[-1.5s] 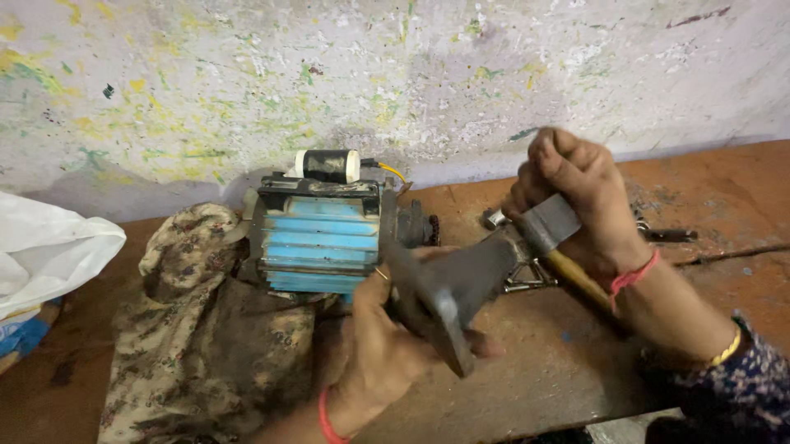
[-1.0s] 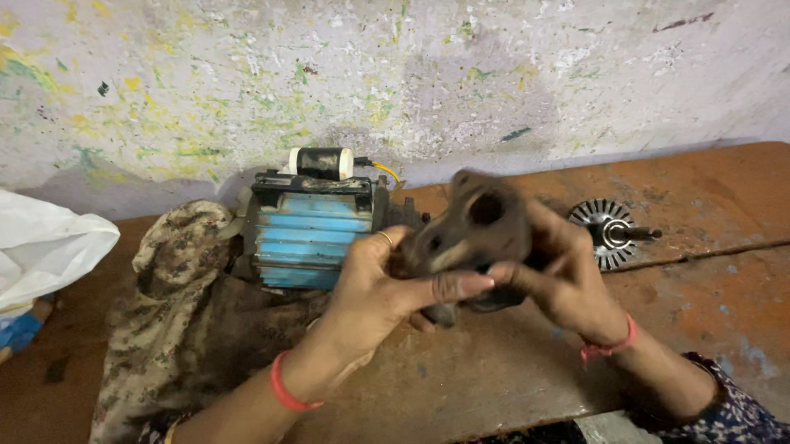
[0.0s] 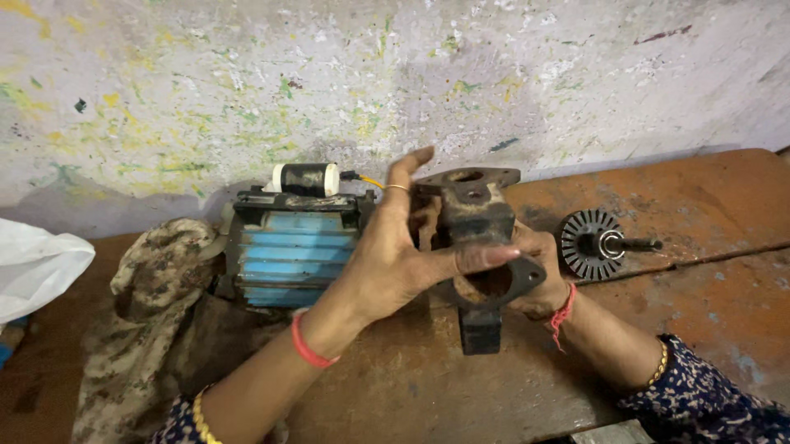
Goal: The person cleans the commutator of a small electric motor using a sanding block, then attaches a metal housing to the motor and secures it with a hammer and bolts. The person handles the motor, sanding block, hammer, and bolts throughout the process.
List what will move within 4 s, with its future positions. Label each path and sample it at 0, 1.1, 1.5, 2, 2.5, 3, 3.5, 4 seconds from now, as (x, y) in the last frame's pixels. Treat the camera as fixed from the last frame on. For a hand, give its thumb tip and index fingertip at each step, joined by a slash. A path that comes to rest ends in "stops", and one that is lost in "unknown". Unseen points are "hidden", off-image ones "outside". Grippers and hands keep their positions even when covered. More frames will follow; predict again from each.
dark cast-iron pump housing: (479, 241) (494, 226) (483, 220) (458, 217) (444, 215) stops
left hand: (494, 267)/(431, 151) (434, 213)/(395, 101) (385, 159)/(349, 172) (376, 158)/(351, 172) (384, 155)/(354, 166) (459, 218)/(434, 143) (456, 280)/(424, 143) (456, 277)/(432, 145)
right hand: (494, 243)/(459, 225) (480, 291)/(483, 220) (478, 252)/(476, 212) (437, 264)/(467, 179) (424, 269)/(448, 177) (424, 280)/(453, 180) (429, 320)/(442, 195) (426, 293)/(427, 232)

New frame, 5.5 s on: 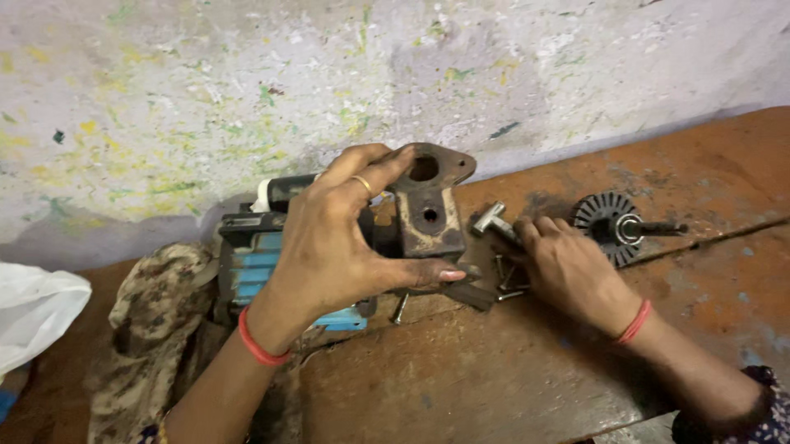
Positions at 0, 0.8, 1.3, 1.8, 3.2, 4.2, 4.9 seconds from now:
small wooden-handled hammer: (531, 250) (510, 313) (493, 327) (485, 361) (493, 335) (504, 311) (527, 244)
left hand: (450, 290)/(409, 154) (441, 282)/(407, 153) (442, 291)/(407, 153) (445, 283)/(416, 174) (433, 292)/(419, 174) (436, 319)/(423, 155) (414, 331)/(400, 128)
right hand: (534, 251)/(527, 226) (492, 261)/(466, 260) (483, 258)/(466, 264) (506, 316)/(476, 314) (496, 267)/(478, 275) (475, 238)/(458, 254) (508, 229)/(510, 212)

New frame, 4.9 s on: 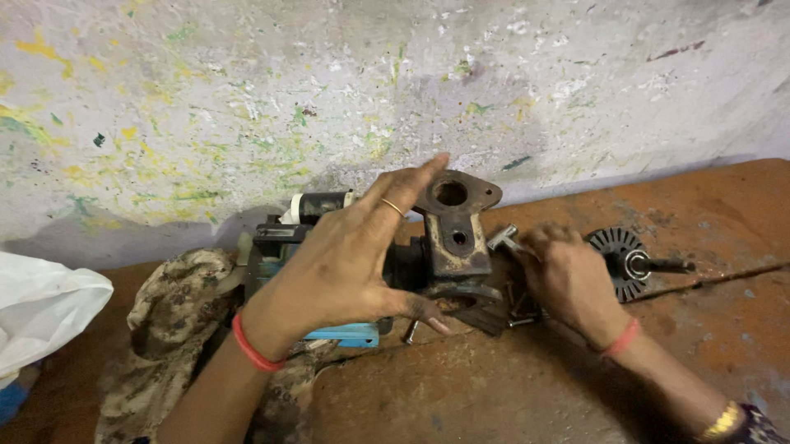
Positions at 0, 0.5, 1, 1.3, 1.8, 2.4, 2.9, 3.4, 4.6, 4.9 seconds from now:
dark cast-iron pump housing: (457, 244) (462, 240) (473, 241) (468, 243) (459, 242) (462, 233) (463, 242) (456, 256) (460, 240) (457, 239)
blue finned electric motor: (318, 279) (325, 272) (330, 273) (328, 275) (332, 272) (331, 270) (333, 271) (331, 276) (331, 267) (326, 267)
left hand: (442, 341)/(440, 150) (378, 178)/(350, 195) (378, 172)/(342, 207) (373, 178)/(342, 206) (370, 177)/(342, 200) (355, 187)/(337, 197) (361, 188)/(341, 204) (359, 185)/(343, 198) (352, 250)/(348, 214) (349, 249)/(330, 228)
right hand: (523, 254)/(526, 238) (449, 326)/(430, 275) (434, 321)/(424, 291) (448, 337)/(427, 272) (466, 324)/(433, 150) (457, 281)/(417, 159) (459, 276)/(421, 167) (443, 299)/(417, 199) (446, 289)/(421, 184) (461, 304)/(413, 194)

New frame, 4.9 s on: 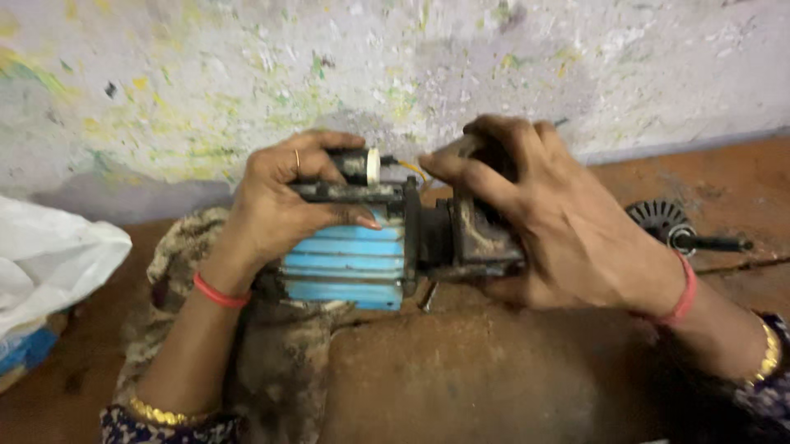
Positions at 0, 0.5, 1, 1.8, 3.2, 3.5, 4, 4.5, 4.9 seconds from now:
dark cast-iron pump housing: (486, 216) (499, 208) (501, 214) (494, 238) (505, 235) (509, 233) (513, 239) (510, 228) (514, 218)
left hand: (370, 222)/(350, 198) (382, 217)/(360, 205) (383, 215)/(353, 211) (380, 215)/(355, 208) (483, 316)/(492, 111) (478, 312)/(489, 115) (535, 222)/(497, 130) (513, 159)/(499, 122) (517, 164)/(492, 120)
right hand: (486, 285)/(441, 164) (495, 271)/(445, 139) (493, 261)/(454, 147) (493, 288)/(438, 195) (509, 313)/(538, 148) (498, 319)/(543, 152) (491, 308)/(533, 190) (487, 297)/(525, 158) (484, 260)/(520, 131)

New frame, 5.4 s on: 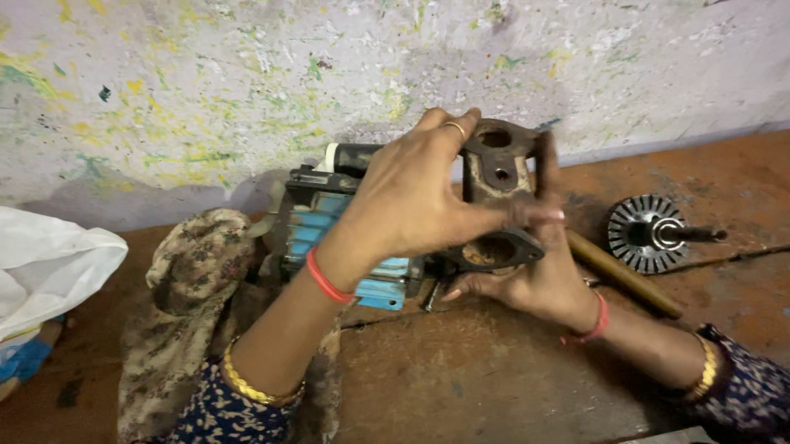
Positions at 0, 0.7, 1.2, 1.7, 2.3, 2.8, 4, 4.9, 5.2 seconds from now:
small wooden-handled hammer: (602, 263) (602, 263) (602, 263) (569, 244) (572, 246) (571, 330) (536, 332) (530, 335) (517, 334)
left hand: (543, 228)/(470, 97) (529, 236)/(514, 125) (524, 244)/(523, 134) (520, 242)/(522, 132) (517, 241)/(523, 130) stops
right hand: (452, 296)/(534, 157) (456, 308)/(447, 255) (453, 300)/(445, 270) (559, 254)/(554, 220) (576, 261)/(573, 245) (574, 285)/(532, 288) (519, 304)/(485, 312) (514, 305)/(480, 314) (513, 307)/(480, 318)

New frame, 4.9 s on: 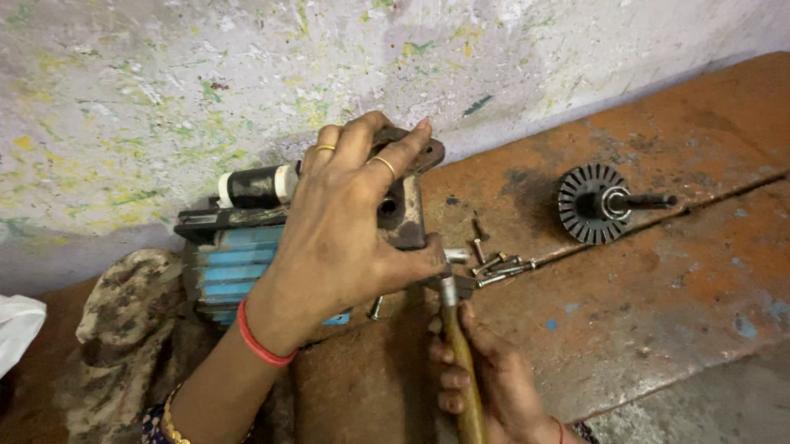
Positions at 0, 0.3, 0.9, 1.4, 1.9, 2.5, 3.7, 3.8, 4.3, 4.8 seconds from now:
small wooden-handled hammer: (460, 355) (449, 355) (473, 331) (470, 310) (485, 354) (458, 382) (459, 317) (463, 323) (480, 349) (448, 370)
left hand: (438, 258)/(422, 129) (437, 259)/(422, 129) (444, 226)/(391, 82) (438, 203)/(403, 128) (458, 255)/(401, 126) (457, 237)/(399, 126) (453, 249)/(391, 127) stops
right hand: (466, 308)/(433, 324) (467, 310)/(434, 327) (485, 280)/(454, 297) (481, 255)/(456, 271) (497, 303)/(462, 318) (476, 357)/(442, 369) (475, 262)/(447, 278) (465, 264)/(436, 283) (496, 295)/(458, 313) (473, 305)/(438, 322)

